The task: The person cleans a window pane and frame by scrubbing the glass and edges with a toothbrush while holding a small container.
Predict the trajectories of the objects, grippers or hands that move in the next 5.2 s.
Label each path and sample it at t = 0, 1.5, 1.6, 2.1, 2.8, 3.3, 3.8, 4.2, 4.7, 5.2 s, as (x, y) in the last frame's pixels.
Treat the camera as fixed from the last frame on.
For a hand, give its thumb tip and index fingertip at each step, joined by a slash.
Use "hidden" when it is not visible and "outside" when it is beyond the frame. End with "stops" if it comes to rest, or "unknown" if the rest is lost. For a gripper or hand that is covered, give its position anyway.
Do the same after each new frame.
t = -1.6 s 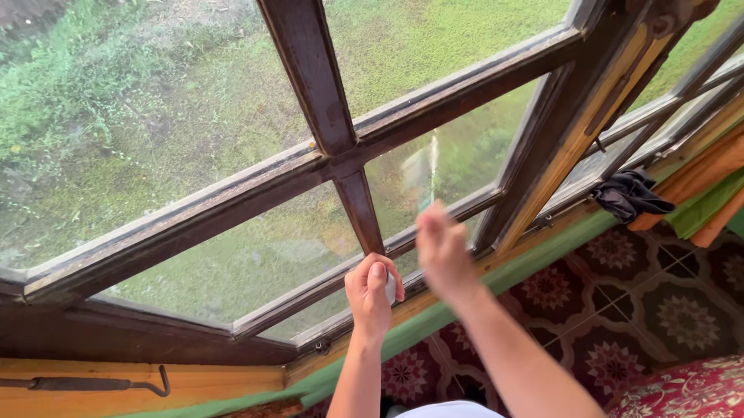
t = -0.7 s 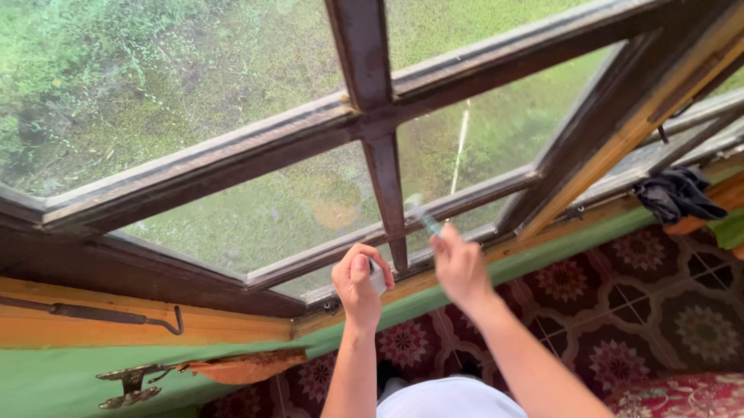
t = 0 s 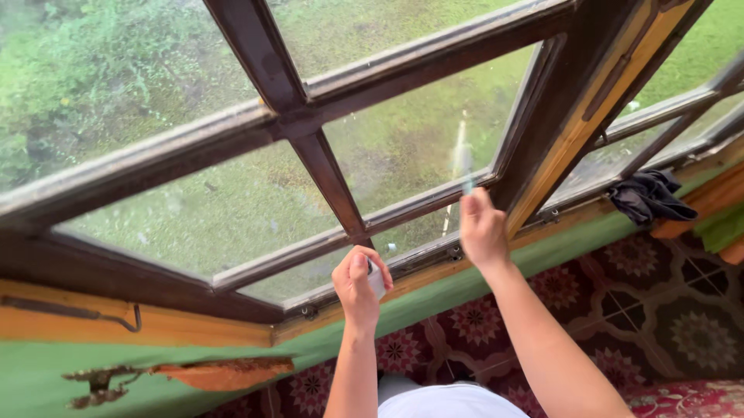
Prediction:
teal and white toothbrush: (468, 183) (451, 211) (439, 210) (454, 214) (458, 215) (472, 215) (450, 199) (435, 212) (443, 196) (460, 191)
small white bottle: (375, 279) (388, 285) (392, 279) (420, 275) (419, 285) (426, 289) (414, 297) (413, 299) (422, 281) (402, 278)
left hand: (357, 251)/(379, 262) (370, 259)/(390, 269) (377, 258)/(396, 268) (408, 250)/(424, 263) (403, 260)/(421, 272) (411, 260)/(428, 274) (401, 270)/(418, 282) (398, 272)/(417, 285) (410, 251)/(425, 266) (388, 251)/(406, 264)
right hand: (470, 189)/(471, 204) (457, 214)/(458, 218) (448, 215)/(458, 224) (474, 226)/(468, 229) (475, 235)/(465, 235) (478, 225)/(469, 229) (450, 213)/(446, 216) (441, 220)/(440, 227) (451, 208)/(444, 214) (462, 205)/(457, 210)

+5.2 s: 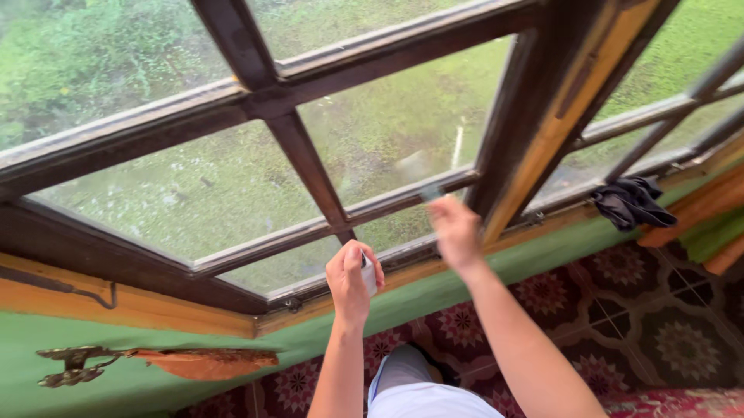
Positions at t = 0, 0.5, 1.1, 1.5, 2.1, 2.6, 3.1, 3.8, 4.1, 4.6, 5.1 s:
teal and white toothbrush: (431, 193) (450, 168) (477, 152) (459, 160) (485, 141) (465, 152) (457, 139) (377, 187) (373, 180) (357, 171) (363, 160)
small white bottle: (367, 274) (342, 256) (336, 246) (336, 254) (396, 269) (400, 289) (368, 294) (335, 252) (326, 237) (320, 222) (315, 229)
left hand: (354, 246)/(373, 261) (331, 231)/(349, 242) (327, 221)/(349, 237) (322, 228)/(347, 244) (381, 244)/(401, 258) (378, 266)/(399, 275) (346, 272)/(368, 280) (322, 234)/(340, 250) (314, 214)/(335, 229) (306, 194)/(325, 212) (304, 199)/(327, 216)
right hand: (432, 206)/(429, 211) (438, 183)/(434, 200) (466, 173)/(452, 194) (450, 179)/(438, 192) (480, 162)/(467, 185) (463, 172)/(459, 196) (451, 165)/(447, 181) (379, 200)/(383, 211) (377, 195)/(373, 209) (362, 188)/(365, 207) (373, 172)/(372, 195)

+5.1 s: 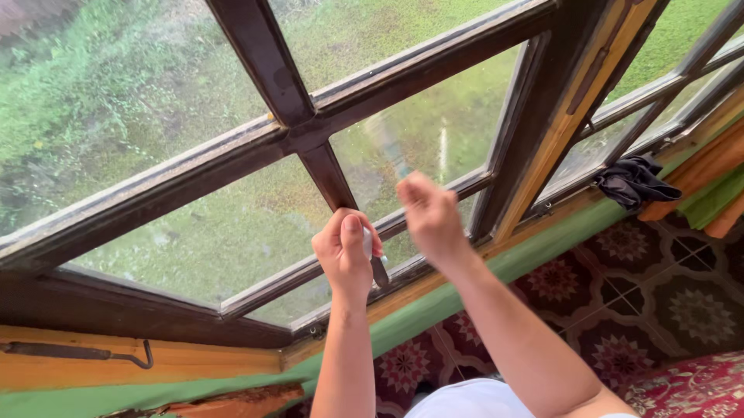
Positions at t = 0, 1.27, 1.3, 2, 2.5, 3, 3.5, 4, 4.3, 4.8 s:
teal and white toothbrush: (400, 166) (498, 137) (491, 146) (444, 159) (436, 173) (424, 179) (453, 195) (422, 229) (478, 200) (505, 176)
small white bottle: (366, 243) (390, 245) (394, 245) (398, 266) (382, 280) (381, 286) (377, 284) (368, 284) (369, 286) (395, 272)
left hand: (354, 214)/(372, 228) (375, 221)/(397, 234) (379, 221)/(400, 234) (385, 241)/(402, 256) (370, 254)/(386, 269) (368, 259)/(385, 273) (360, 257)/(380, 270) (350, 261)/(372, 272) (351, 262)/(372, 272) (376, 249)/(396, 258)
right hand: (414, 177)/(412, 200) (500, 151)/(485, 181) (495, 157)/(481, 186) (442, 176)/(450, 192) (438, 187)/(445, 208) (427, 196)/(434, 216) (452, 207)/(452, 218) (425, 237)/(440, 253) (478, 207)/(491, 209) (500, 188)/(507, 191)

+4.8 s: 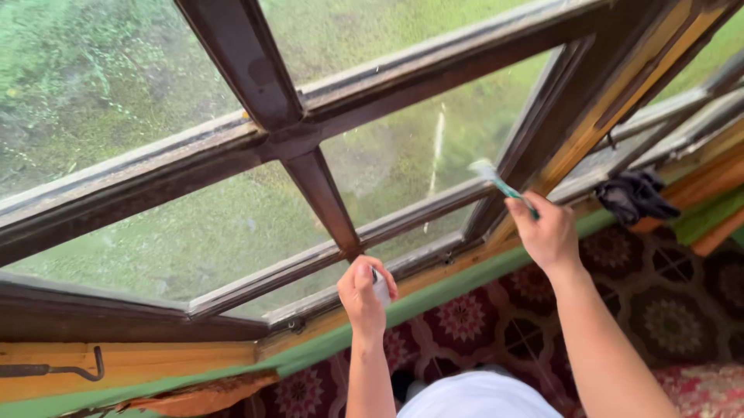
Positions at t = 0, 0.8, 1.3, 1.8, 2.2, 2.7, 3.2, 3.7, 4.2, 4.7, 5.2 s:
teal and white toothbrush: (508, 190) (415, 230) (448, 203) (431, 192) (386, 238) (372, 224) (385, 232) (398, 207) (405, 212) (412, 191) (374, 230)
small white bottle: (380, 288) (373, 291) (367, 287) (356, 284) (352, 292) (350, 299) (372, 298) (368, 297) (362, 310) (354, 323) (355, 332)
left hand: (361, 263)/(383, 271) (352, 266)/(374, 276) (351, 259)/(372, 270) (339, 256)/(361, 268) (336, 268)/(357, 279) (332, 273)/(355, 283) (356, 271)/(377, 283) (351, 270)/(373, 280) (344, 282)/(368, 293) (332, 298)/(357, 306) (331, 307)/(357, 317)
right hand: (502, 204)/(509, 206) (427, 237)/(434, 249) (452, 218)/(447, 233) (430, 203)/(427, 217) (387, 251)/(399, 274) (369, 239)/(379, 262) (389, 241)/(387, 254) (413, 216)/(408, 239) (409, 224)/(412, 240) (419, 226)/(417, 230) (391, 249)/(394, 261)

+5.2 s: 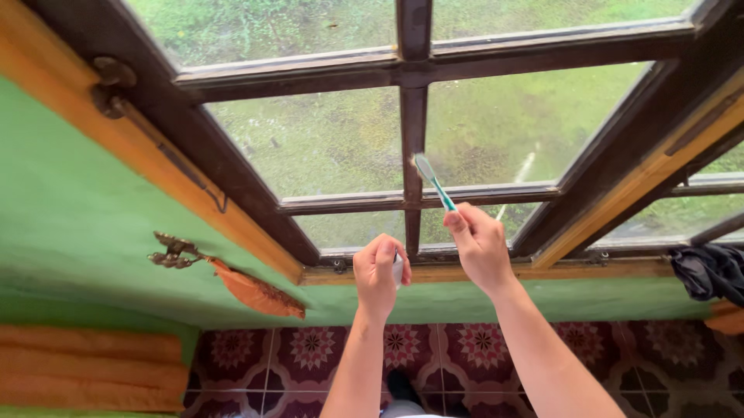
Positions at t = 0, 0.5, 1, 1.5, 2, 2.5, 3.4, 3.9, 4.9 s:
teal and white toothbrush: (443, 195) (400, 107) (412, 123) (538, 144) (581, 157) (555, 154) (501, 193) (491, 233) (522, 238)
small white bottle: (398, 268) (322, 204) (321, 204) (413, 244) (438, 241) (421, 213) (414, 229) (410, 250) (415, 262)
left hand: (388, 240)/(403, 260) (309, 173)/(333, 194) (311, 172)/(332, 196) (406, 212)/(420, 232) (430, 210)/(443, 231) (415, 184)/(426, 206) (411, 201)/(423, 220) (408, 219)/(418, 238) (415, 234)/(423, 254)
right hand: (452, 212)/(449, 228) (398, 131)/(407, 151) (409, 143)/(417, 161) (531, 159)/(520, 179) (560, 178)/(554, 189) (542, 168)/(532, 184) (494, 200)/(490, 210) (493, 244)/(489, 246) (522, 263)/(516, 265)

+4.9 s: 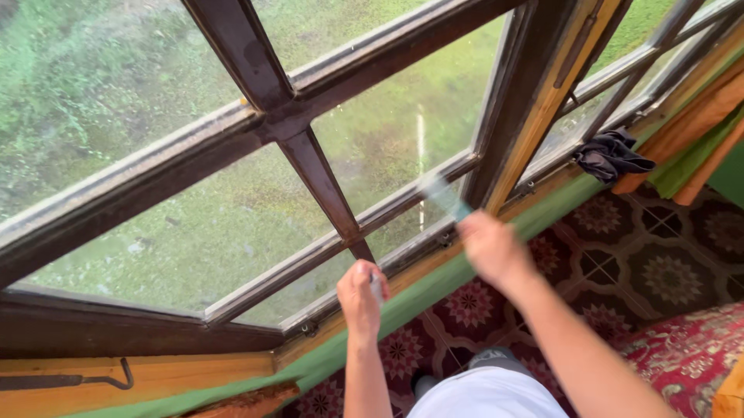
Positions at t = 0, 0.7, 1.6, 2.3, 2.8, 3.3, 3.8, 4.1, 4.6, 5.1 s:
teal and white toothbrush: (458, 209) (408, 230) (457, 201) (500, 220) (495, 208) (401, 225) (396, 229) (396, 238) (394, 243) (390, 245)
small white bottle: (377, 289) (394, 282) (397, 275) (453, 217) (442, 229) (399, 266) (373, 286) (370, 287) (368, 291) (371, 294)
left hand: (362, 263)/(380, 276) (379, 258)/(396, 272) (382, 255)/(395, 267) (448, 199)/(459, 216) (426, 213)/(440, 226) (375, 259)/(395, 259) (351, 275)/(371, 277) (352, 275)/(372, 279) stops
right hand: (470, 233)/(465, 236) (416, 235)/(412, 257) (459, 212)/(456, 226) (508, 228)/(509, 235) (505, 215)/(501, 211) (415, 224)/(415, 222) (406, 228)/(403, 222) (407, 239)/(405, 235) (405, 246)/(406, 242) (394, 250)/(394, 249)

